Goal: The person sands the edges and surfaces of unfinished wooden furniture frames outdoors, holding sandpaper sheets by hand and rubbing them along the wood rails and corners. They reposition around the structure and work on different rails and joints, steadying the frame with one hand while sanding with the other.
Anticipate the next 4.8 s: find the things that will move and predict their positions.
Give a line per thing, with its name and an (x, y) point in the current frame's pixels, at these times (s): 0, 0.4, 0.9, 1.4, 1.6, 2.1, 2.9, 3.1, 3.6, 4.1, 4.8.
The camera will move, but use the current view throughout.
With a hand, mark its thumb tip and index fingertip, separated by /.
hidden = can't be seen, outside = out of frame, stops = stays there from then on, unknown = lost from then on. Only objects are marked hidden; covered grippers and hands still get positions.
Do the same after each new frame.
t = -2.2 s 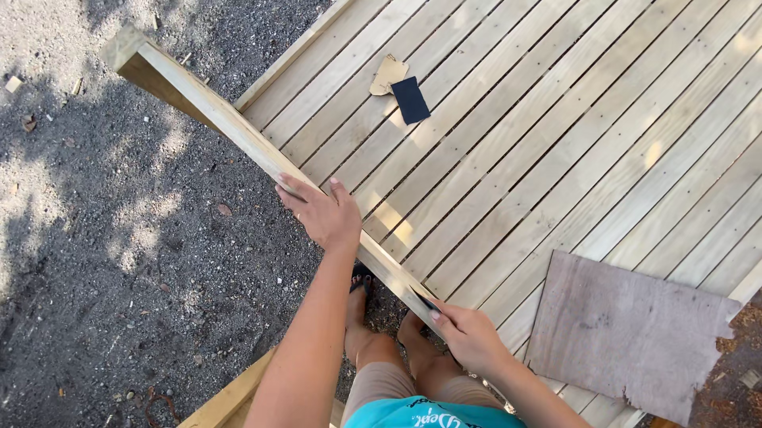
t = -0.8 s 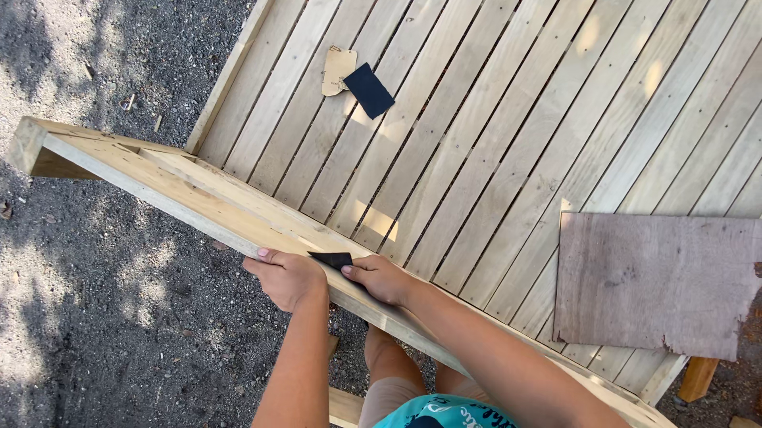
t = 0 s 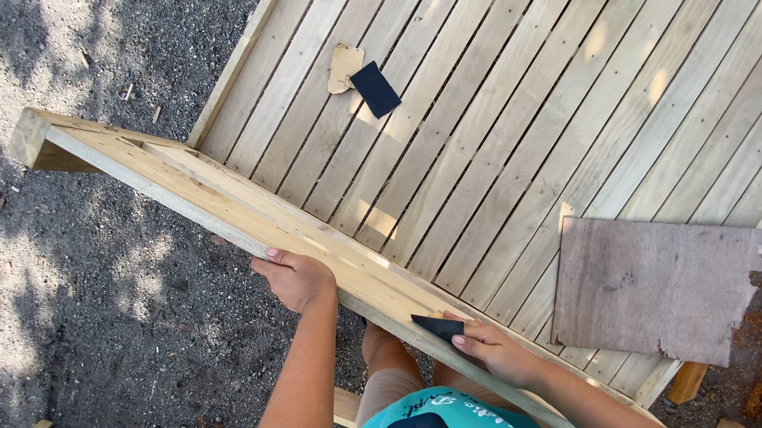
folded black and tan sandpaper sheet: (442, 328) (400, 304) (441, 321) (389, 291) (486, 346) (458, 329) (368, 304) (394, 319) (413, 327) (368, 290) (423, 325)
right hand: (445, 335)/(422, 322) (409, 312)/(399, 308) (446, 328)/(454, 349) (395, 296)/(399, 311) (482, 345)/(470, 357) (458, 333)/(452, 349) (379, 316)/(367, 316) (409, 334)/(385, 318) (431, 346)/(423, 349) (381, 300)/(381, 309) (430, 335)/(406, 318)

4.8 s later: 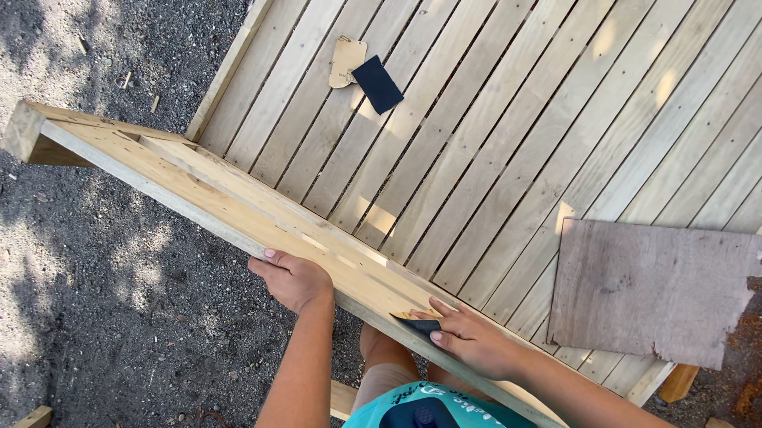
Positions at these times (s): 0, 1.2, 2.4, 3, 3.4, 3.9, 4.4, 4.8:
folded black and tan sandpaper sheet: (420, 323) (467, 329) (330, 255) (331, 262) (236, 209) (311, 260) (421, 321) (324, 284)
left hand: (266, 249)/(256, 253) (285, 245)/(271, 239) (148, 179)/(158, 190) (141, 181)/(152, 194) (141, 184)/(153, 193) (144, 185)/(159, 196) (142, 185)/(151, 193) (132, 191)/(141, 200)
right hand: (427, 333)/(403, 316) (468, 332)/(458, 343) (326, 255)/(336, 271) (329, 266)/(340, 286) (232, 212)/(231, 202) (316, 264)/(303, 254) (421, 322)/(410, 309) (331, 301)/(324, 283)

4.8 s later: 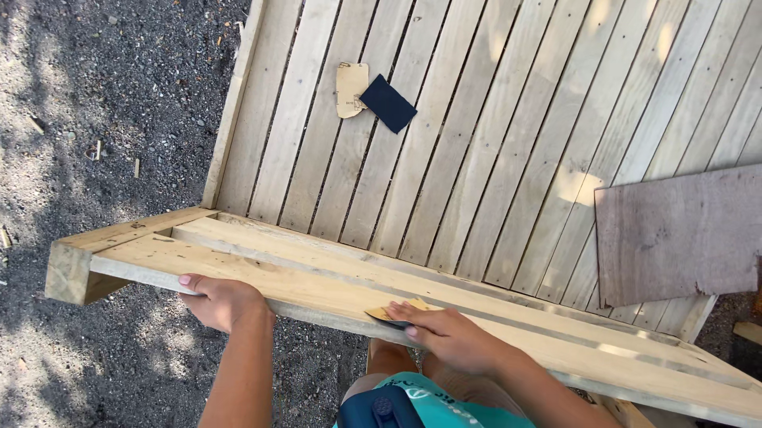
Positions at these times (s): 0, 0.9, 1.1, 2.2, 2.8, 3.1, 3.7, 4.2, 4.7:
folded black and tan sandpaper sheet: (396, 315) (397, 317) (354, 304) (461, 319) (431, 294) (376, 277) (368, 269) (318, 254) (189, 236)
left hand: (179, 279)/(181, 282) (182, 275)/(186, 280) (185, 271)/(188, 272) (187, 264)/(196, 261) (194, 255)/(193, 259) (214, 250)/(215, 247) (106, 199)/(93, 189) (115, 210)/(113, 196) (96, 213)/(79, 190)
right hand: (412, 331)/(394, 313) (412, 331)/(389, 315) (370, 319)/(347, 302) (476, 325)/(451, 313) (440, 295)/(442, 311) (386, 283)/(366, 270) (363, 269)/(351, 267) (309, 253)/(318, 244) (188, 237)/(180, 237)

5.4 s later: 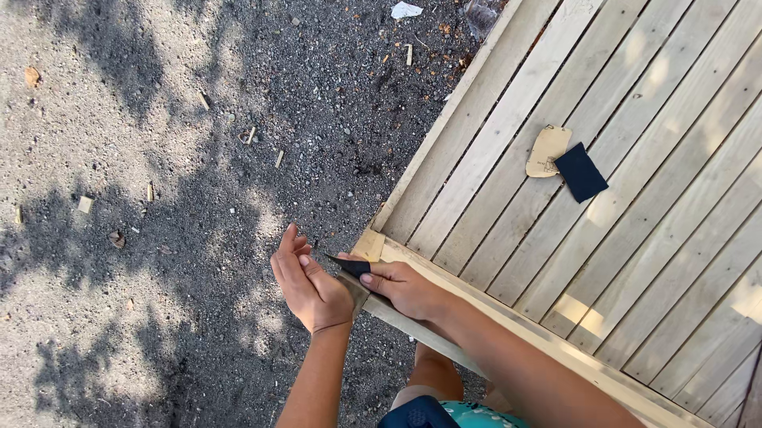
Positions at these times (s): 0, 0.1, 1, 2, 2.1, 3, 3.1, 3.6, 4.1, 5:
folded black and tan sandpaper sheet: (354, 267) (371, 256) (348, 269) (374, 270) (360, 241) (384, 289) (358, 264) (360, 267) (364, 273) (394, 284)
left hand: (300, 259)/(290, 225) (300, 259)/(290, 227) (298, 254)/(288, 223) (318, 239)/(315, 225) (317, 239)/(314, 225) (320, 239)/(306, 220) (317, 240)/(303, 220) (317, 243)/(312, 228) stops
right hand: (357, 273)/(340, 264) (368, 272)/(356, 267) (378, 297)/(359, 276) (373, 273)/(357, 259) (350, 241)/(337, 238) (388, 299)/(369, 278) (353, 263)/(336, 250) (360, 266)/(344, 257) (363, 272)/(346, 263) (397, 295)/(384, 287)

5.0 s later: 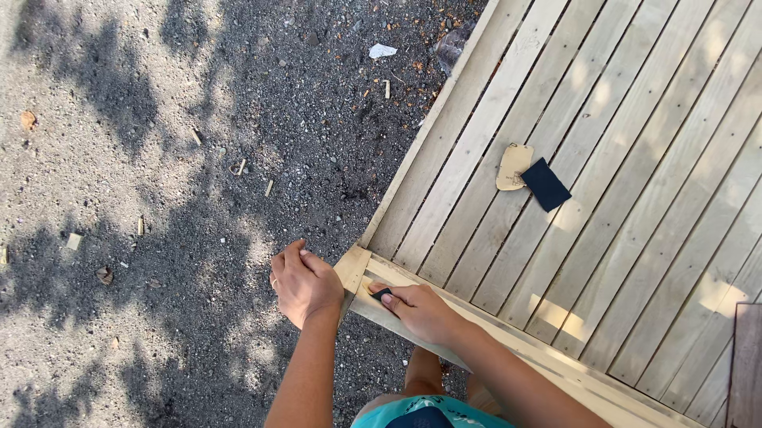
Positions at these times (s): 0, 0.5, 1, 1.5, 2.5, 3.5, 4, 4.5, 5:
folded black and tan sandpaper sheet: (380, 292) (420, 322) (401, 318) (375, 305) (495, 349) (490, 366) (386, 323) (417, 323) (365, 272)
left hand: (305, 253)/(302, 244) (308, 251)/(305, 242) (304, 254)/(303, 247) (299, 255)/(297, 249) (307, 254)/(305, 248) (324, 251)/(328, 243) (348, 248)/(335, 220) (325, 226)/(325, 209) (290, 232)/(293, 217)
right hand: (383, 302)/(370, 296) (421, 327)/(408, 311) (403, 325)/(384, 309) (384, 318)/(367, 301) (495, 351)/(483, 347) (452, 359)/(451, 334) (364, 345)/(363, 312) (377, 325)/(400, 297) (331, 297)/(338, 264)

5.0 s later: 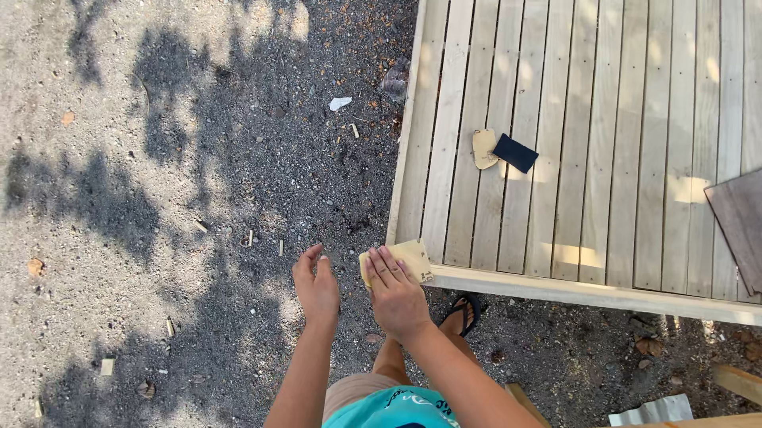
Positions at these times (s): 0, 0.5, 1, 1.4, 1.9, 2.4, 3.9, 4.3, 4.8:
folded black and tan sandpaper sheet: (396, 265) (392, 281) (371, 264) (363, 234) (356, 243) (350, 253) (350, 249) (345, 255) (362, 228)
left hand: (322, 258)/(320, 246) (374, 263)/(381, 251) (387, 275)/(372, 257) (366, 247)/(357, 230) (368, 253)/(355, 245) (366, 249)/(347, 238) (363, 261)/(348, 251) (360, 270)/(342, 262) (368, 249)/(357, 235)
right hand: (376, 297)/(372, 267) (413, 256)/(400, 261) (390, 239)/(397, 247) (382, 232)/(389, 241) (378, 226)/(385, 235) (377, 223)/(386, 232) (379, 226)/(383, 234) stops

